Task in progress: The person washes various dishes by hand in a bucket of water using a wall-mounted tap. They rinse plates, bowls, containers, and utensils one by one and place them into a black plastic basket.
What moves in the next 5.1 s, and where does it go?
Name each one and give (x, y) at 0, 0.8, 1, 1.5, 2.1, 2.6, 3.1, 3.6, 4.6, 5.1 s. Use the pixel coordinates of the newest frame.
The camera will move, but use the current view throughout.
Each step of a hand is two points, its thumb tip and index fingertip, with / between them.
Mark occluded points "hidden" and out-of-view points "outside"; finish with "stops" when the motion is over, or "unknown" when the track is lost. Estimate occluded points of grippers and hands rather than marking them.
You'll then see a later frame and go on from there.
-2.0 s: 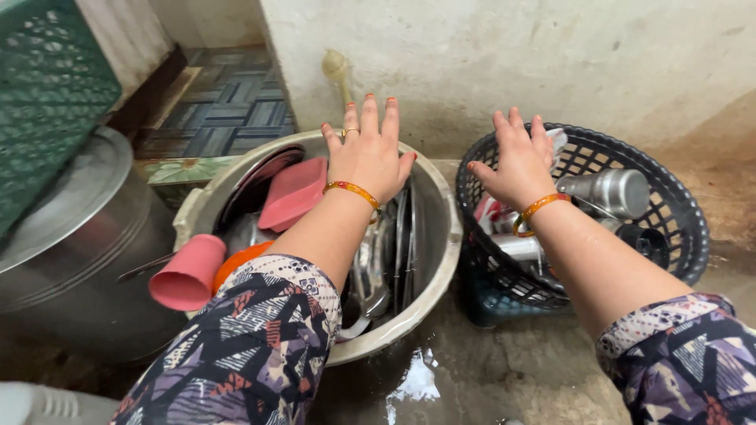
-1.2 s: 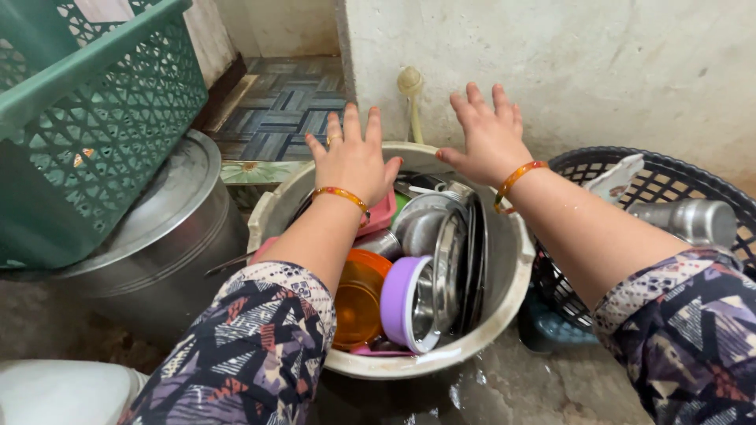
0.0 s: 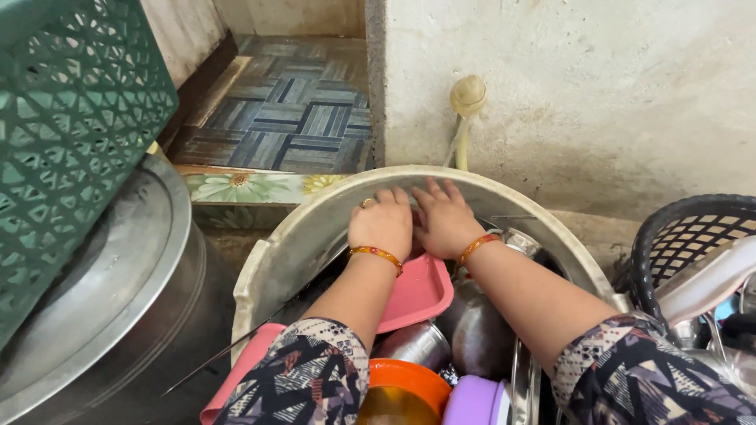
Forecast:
pink two-compartment tray: (411, 289) (422, 245) (453, 226) (488, 193) (492, 184) (492, 163) (496, 162) (484, 158) (476, 169) (450, 152)
left hand: (399, 212)/(392, 188) (367, 177)/(369, 175) (394, 192)/(401, 186) (417, 233)/(434, 223) (425, 219)/(393, 172) (411, 214)/(409, 176) (420, 231)/(423, 187) (399, 189)/(391, 188) (436, 225)/(401, 174) (432, 223)/(391, 162)
right hand: (416, 228)/(413, 189) (462, 205)/(455, 206) (506, 197)/(496, 192) (548, 186)/(544, 180) (510, 190)/(540, 170) (507, 183)/(513, 174) (507, 189)/(524, 168) (497, 178)/(550, 173) (519, 195)/(519, 179) (477, 196)/(484, 176)

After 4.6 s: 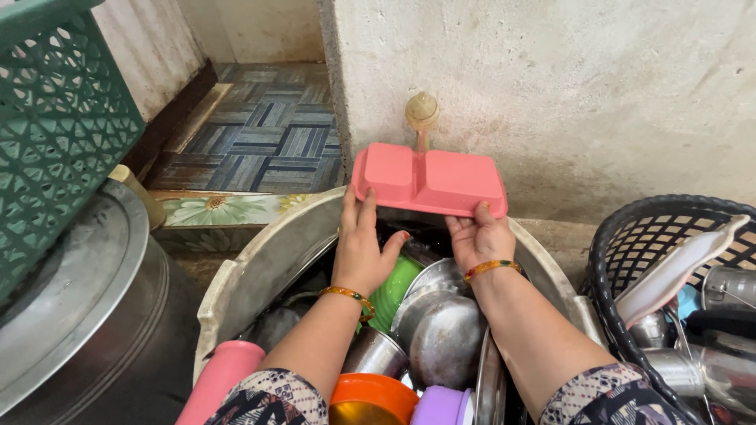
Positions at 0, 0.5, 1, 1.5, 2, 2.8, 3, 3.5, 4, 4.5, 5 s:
pink two-compartment tray: (429, 181) (402, 166) (418, 177) (442, 176) (472, 207) (488, 258) (490, 267) (647, 355) outside outside outside
left hand: (404, 237)/(368, 189) (399, 235)/(354, 178) (392, 249)/(374, 196) (396, 255)/(378, 198) (414, 261)/(382, 193) (426, 262)/(432, 224) (429, 274)/(448, 222) (538, 314)/(549, 276) outside outside outside
right hand: (486, 203)/(485, 188) (446, 207)/(451, 187) (459, 215)/(467, 198) (474, 217)/(489, 199) (509, 223)/(515, 211) (546, 248)/(531, 237) (566, 244)/(566, 235) (616, 304)/(591, 253) outside outside outside

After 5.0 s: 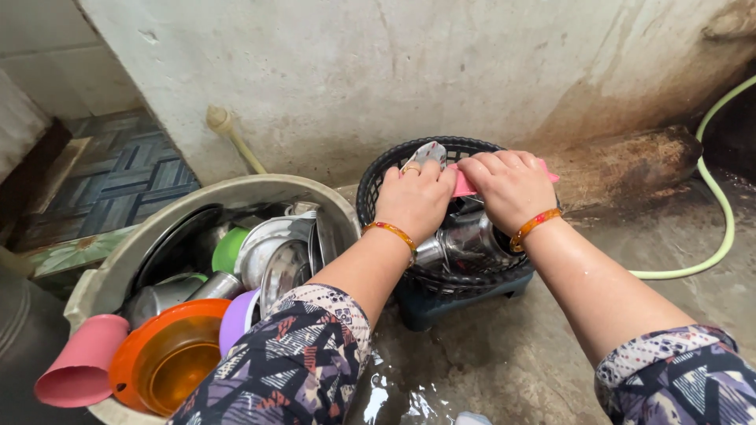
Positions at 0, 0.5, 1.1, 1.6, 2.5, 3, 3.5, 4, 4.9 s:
pink two-compartment tray: (465, 181) (466, 199) (450, 198) (447, 211) (448, 229) (448, 228) (444, 222) stops
left hand: (441, 188)/(444, 179) (438, 208)/(447, 193) (438, 243)/(428, 192) (454, 230)/(396, 188) (437, 235)/(402, 195) (435, 239)/(410, 193) (430, 196)/(413, 154) (381, 186)/(347, 133) (225, 207)/(167, 156)
right hand: (478, 181)/(465, 166) (480, 214)/(469, 185) (460, 186)/(453, 177) (467, 191)/(461, 181) (480, 193)/(485, 189) (467, 203)/(474, 181) (463, 196)/(475, 158) (412, 184)/(425, 142) (256, 200)/(257, 149)

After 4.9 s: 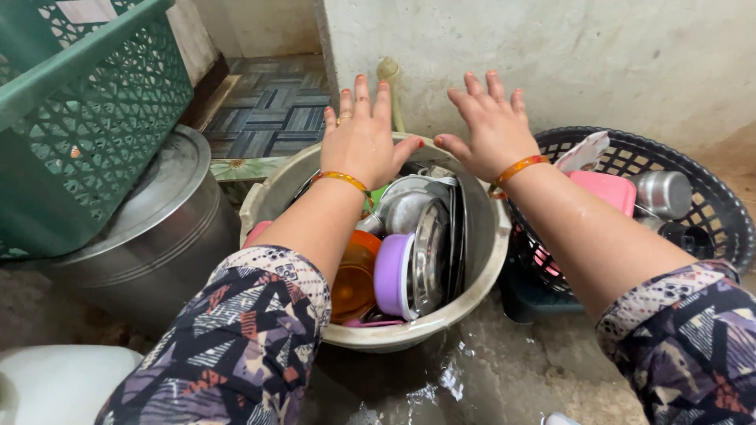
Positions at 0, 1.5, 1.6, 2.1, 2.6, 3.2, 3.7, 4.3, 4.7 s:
steel serving spoon: hidden hidden hidden hidden (416, 154) (402, 125) (400, 129) (396, 152) (396, 152)
cream plastic tap on a pipe: (389, 72) (389, 72) (389, 72) (389, 72) (389, 72) (389, 72) (389, 72) (389, 72) (382, 88)
left hand: (419, 141)/(380, 81) (377, 165)/(360, 131) (377, 168)/(365, 135) (375, 163)/(372, 149) (372, 165)/(373, 139) (370, 169)/(368, 145) (370, 168)/(367, 145) (369, 159)/(373, 140) (369, 160)/(373, 142)
right hand: (440, 143)/(454, 92) (388, 178)/(387, 145) (387, 179)/(386, 148) (392, 160)/(402, 145) (416, 155)/(412, 155) (402, 139)/(408, 124) (410, 133)/(408, 122) (395, 112)/(408, 86) (388, 106)/(388, 86)

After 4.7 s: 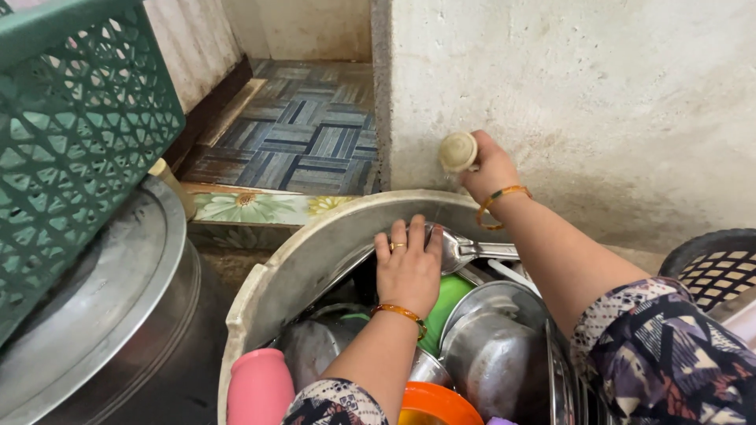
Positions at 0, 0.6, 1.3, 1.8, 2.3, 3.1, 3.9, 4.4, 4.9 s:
cream plastic tap on a pipe: (457, 151) (486, 180) (474, 179) (489, 171) (492, 176) (478, 172) (461, 183) (512, 188) (490, 190)
right hand: (458, 174)/(460, 145) (491, 185)/(483, 168) (474, 191)/(482, 168) (477, 194)/(493, 196) (457, 186)/(461, 177) (423, 181)/(436, 179) (427, 190)/(440, 170) (450, 171)/(458, 170) (457, 172)/(461, 162)

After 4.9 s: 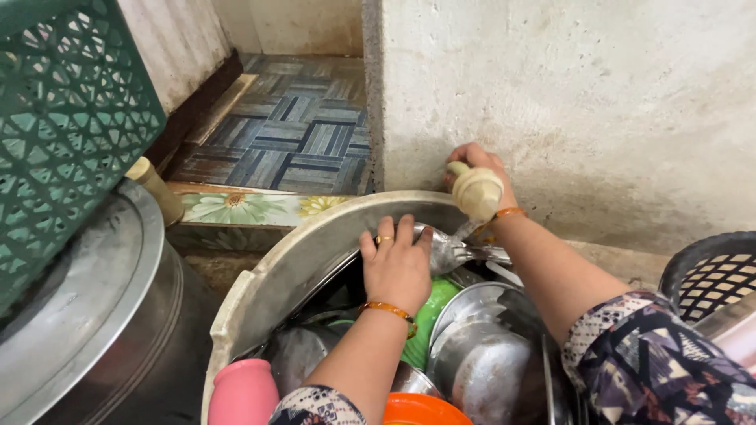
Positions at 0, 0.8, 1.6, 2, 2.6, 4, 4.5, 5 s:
steel serving spoon: (461, 251) (444, 227) (456, 229) (417, 222) (452, 249) (728, 391) outside outside
cream plastic tap on a pipe: (477, 192) (463, 169) stops
left hand: (417, 258)/(426, 231) (435, 237)/(421, 220) (411, 198)/(395, 197) (324, 205)/(319, 217) (385, 223)/(364, 227) (599, 342)/(569, 305) (731, 348)/(651, 316) outside
right hand: (447, 172)/(451, 161) (451, 227)/(459, 228) (464, 245)/(470, 238) (446, 241)/(443, 219) (491, 259)/(482, 247) outside outside outside

